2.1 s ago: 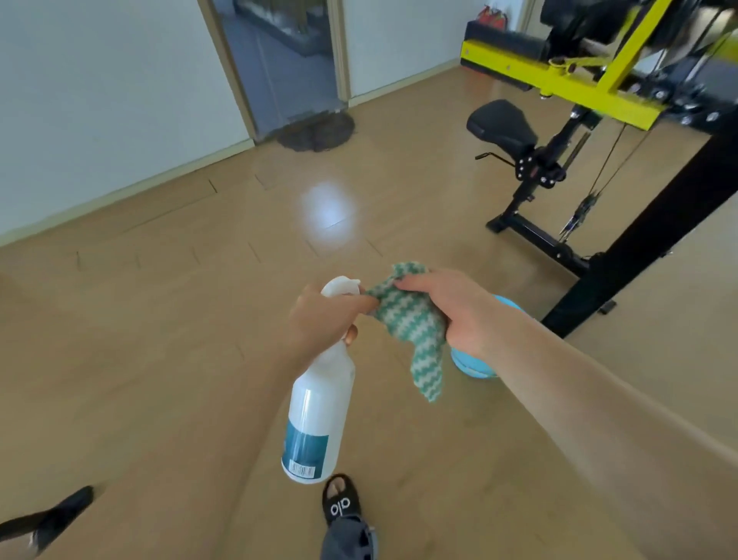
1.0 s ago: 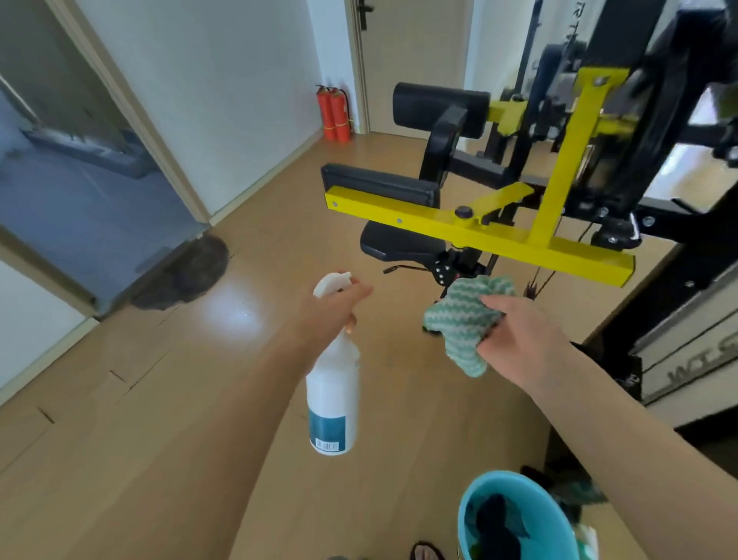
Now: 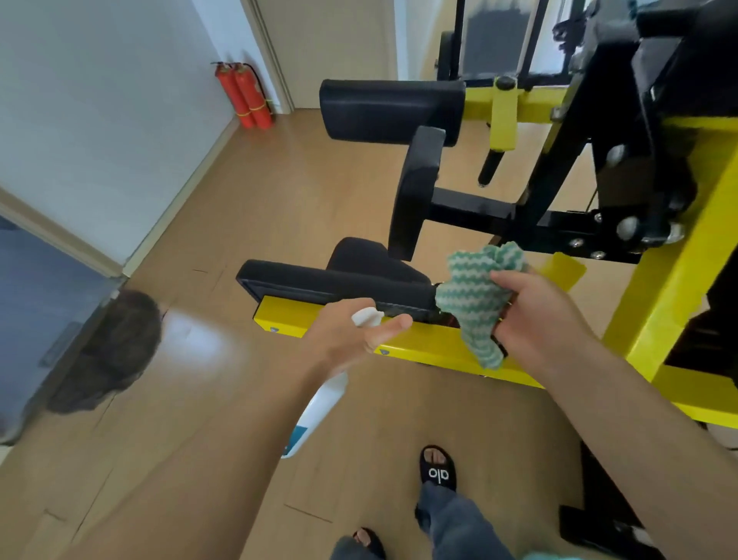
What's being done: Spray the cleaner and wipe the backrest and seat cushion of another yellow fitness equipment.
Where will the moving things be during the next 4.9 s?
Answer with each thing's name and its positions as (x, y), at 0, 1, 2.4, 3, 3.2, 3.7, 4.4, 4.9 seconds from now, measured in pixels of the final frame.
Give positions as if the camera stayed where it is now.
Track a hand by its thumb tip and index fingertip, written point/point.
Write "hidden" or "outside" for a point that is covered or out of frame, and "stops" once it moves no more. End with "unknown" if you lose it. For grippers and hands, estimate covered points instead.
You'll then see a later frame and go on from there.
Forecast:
white spray bottle with teal label: (322, 398) (211, 365) (204, 348) (230, 349) (230, 349) (263, 346) (293, 360) (294, 359)
green and white zigzag cloth: (479, 294) (332, 206) (270, 277) (343, 291) (281, 281) (380, 297) (400, 291) (404, 296)
left hand: (413, 310)/(359, 333) (244, 250)/(246, 293) (219, 232)/(239, 276) (249, 234)/(251, 278) (249, 233)/(254, 280) (272, 234)/(280, 274) (310, 236)/(313, 283) (311, 234)/(310, 278)
right hand: (491, 279)/(481, 255) (329, 201)/(322, 180) (264, 291)/(271, 263) (335, 304)/(337, 267) (268, 274)/(291, 276) (371, 309)/(381, 273) (409, 278)/(415, 282) (412, 293)/(418, 292)

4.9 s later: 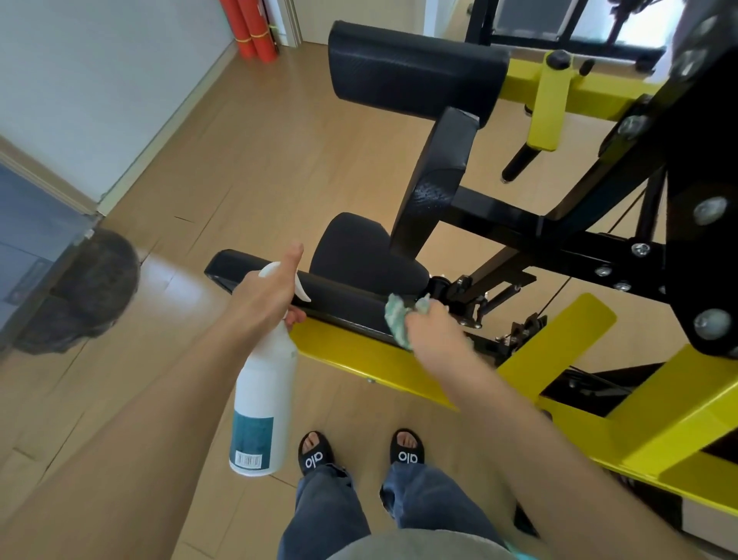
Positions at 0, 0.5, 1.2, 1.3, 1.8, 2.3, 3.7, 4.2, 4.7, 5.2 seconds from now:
white spray bottle with teal label: (264, 384) (269, 386) (175, 373) (160, 361) (156, 301) (157, 286) (271, 232) (272, 230) (267, 222) (257, 225)
green and white zigzag cloth: (401, 316) (345, 310) (293, 295) (256, 284) (308, 294) (239, 267) hidden (393, 303) (306, 287) (296, 292)
left hand: (298, 237)/(293, 282) (297, 240)/(299, 291) (172, 229)/(197, 286) (154, 220)/(188, 280) (180, 175)/(197, 236) (201, 169)/(204, 231) (279, 207)/(265, 220) (281, 208)/(268, 223) (275, 199)/(261, 215) (250, 190)/(248, 200)
right hand: (411, 317)/(417, 311) (340, 327)/(350, 274) (303, 315)/(290, 256) (267, 301)/(254, 245) (294, 310)/(315, 261) (219, 248)/(247, 278) (372, 307)/(393, 327) (402, 307)/(412, 308) (306, 288)/(309, 313) (288, 263)/(289, 277)

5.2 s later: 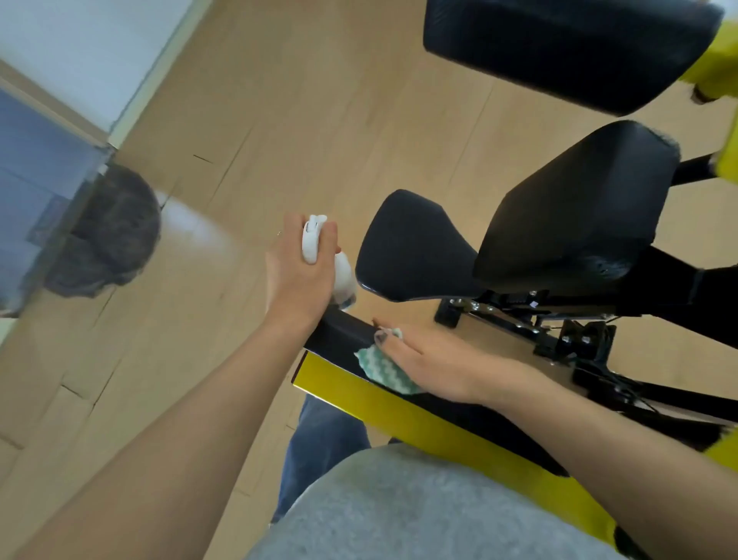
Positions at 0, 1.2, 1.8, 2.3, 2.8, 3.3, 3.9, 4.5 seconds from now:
white spray bottle with teal label: (334, 268) (316, 257) (320, 265) (311, 253) (316, 261) (318, 264) (319, 268) (251, 265)
green and white zigzag cloth: (384, 365) (430, 331) (410, 329) (334, 296) hidden hidden (364, 317) (269, 307)
left hand: (327, 222)/(323, 233) (331, 235)/(322, 250) (329, 234)/(313, 251) (324, 229)/(308, 250) (326, 231)/(312, 248) (326, 231)/(312, 247) (323, 230)/(309, 248) (260, 197)/(245, 216)
right hand: (378, 331)/(370, 332) (434, 301)/(431, 301) (423, 316)/(409, 326) (336, 300)/(342, 331) (462, 373)/(474, 404) (417, 355)/(423, 375) (372, 332)/(367, 321) (279, 321)/(271, 295)

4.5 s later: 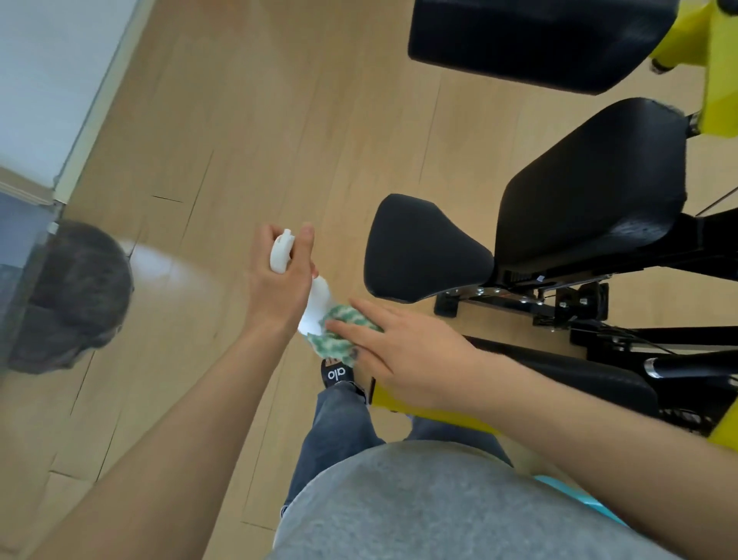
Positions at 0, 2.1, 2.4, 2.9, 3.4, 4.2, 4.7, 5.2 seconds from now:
white spray bottle with teal label: (309, 294) (267, 327) (272, 302) (372, 268) (405, 223) (513, 231) (564, 245) (616, 284)
green and white zigzag cloth: (339, 333) (377, 303) (336, 327) (448, 320) (593, 345) hidden hidden (669, 358)
left hand: (306, 225)/(294, 247) (319, 279)/(308, 282) (329, 255)/(319, 254) (442, 239)/(438, 237) (485, 233)/(478, 224) (597, 289)/(586, 278) (672, 307)/(648, 295) outside
right hand: (356, 344)/(334, 320) (342, 356)/(351, 352) (343, 320)/(363, 330) (465, 327)/(464, 345) (604, 363)/(609, 374) (546, 341)/(549, 349) (444, 311)/(453, 320) (709, 367)/(695, 356)

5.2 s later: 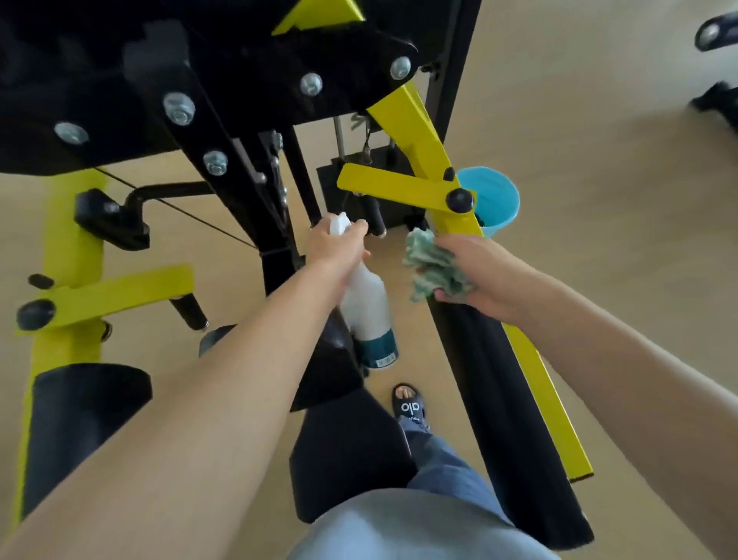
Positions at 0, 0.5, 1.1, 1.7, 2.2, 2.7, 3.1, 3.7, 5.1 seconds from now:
white spray bottle with teal label: (366, 303) (342, 287) (349, 291) (342, 287) (335, 285) (335, 285) (334, 285) (334, 282) (280, 241)
green and white zigzag cloth: (431, 266) (391, 233) (386, 269) (368, 221) (363, 209) (354, 204) (361, 201) hidden (333, 233)
left hand: (360, 221)/(353, 220) (364, 228)/(356, 236) (379, 210)/(358, 228) (365, 213)/(343, 236) (340, 242)/(329, 236) (334, 241)/(324, 235) (334, 243)/(327, 234) (334, 240)/(329, 229) (284, 211)/(286, 195)
right hand: (428, 243)/(422, 251) (384, 245)/(376, 251) (398, 252)/(401, 246) (372, 216)/(375, 206) (351, 213)/(356, 206) (352, 227)/(353, 205) (343, 184)/(357, 191) (360, 211)/(367, 213) (324, 224)/(337, 214)

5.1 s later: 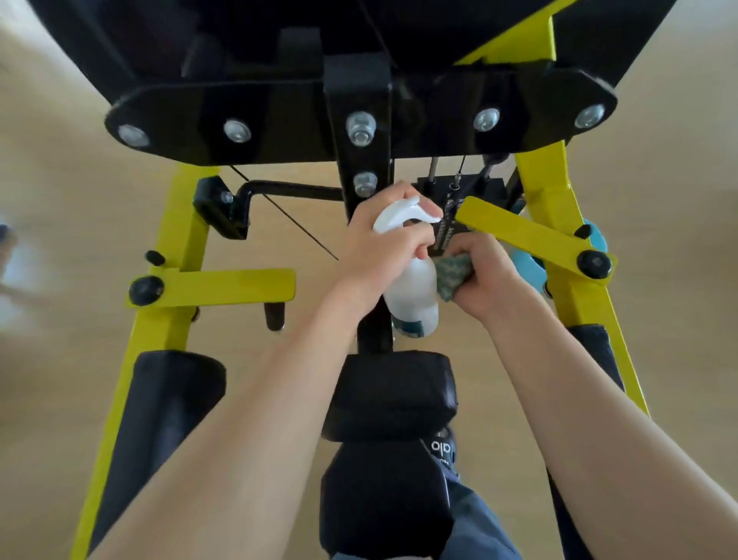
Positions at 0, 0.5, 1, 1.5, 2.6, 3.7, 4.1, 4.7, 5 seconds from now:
white spray bottle with teal label: (409, 277) (203, 353) (244, 369) (265, 337) (245, 356) (242, 345) stops
green and white zigzag cloth: (452, 274) (347, 280) (314, 322) (306, 295) (265, 271) (267, 261) (267, 261) (266, 261) hidden
yellow swivel lever with black handle: (219, 286) (219, 286) (219, 286) (204, 260) (212, 257) (226, 258) (234, 259) (223, 258) (234, 260)
left hand: (418, 246)/(431, 232) (210, 304)/(207, 278) (245, 313)/(253, 302) (256, 281)/(264, 270) (253, 302)/(249, 296) (251, 298)/(251, 296) (248, 300)/(251, 289) (251, 297)/(248, 295) (254, 297)/(254, 286)
right hand: (443, 261)/(462, 255) (332, 248)/(338, 248) (303, 304)/(308, 291) (294, 282)/(295, 276) (281, 285)/(270, 255) (255, 265)/(254, 262) (253, 292)/(264, 290) (243, 266)/(253, 266) (263, 292)/(269, 293)

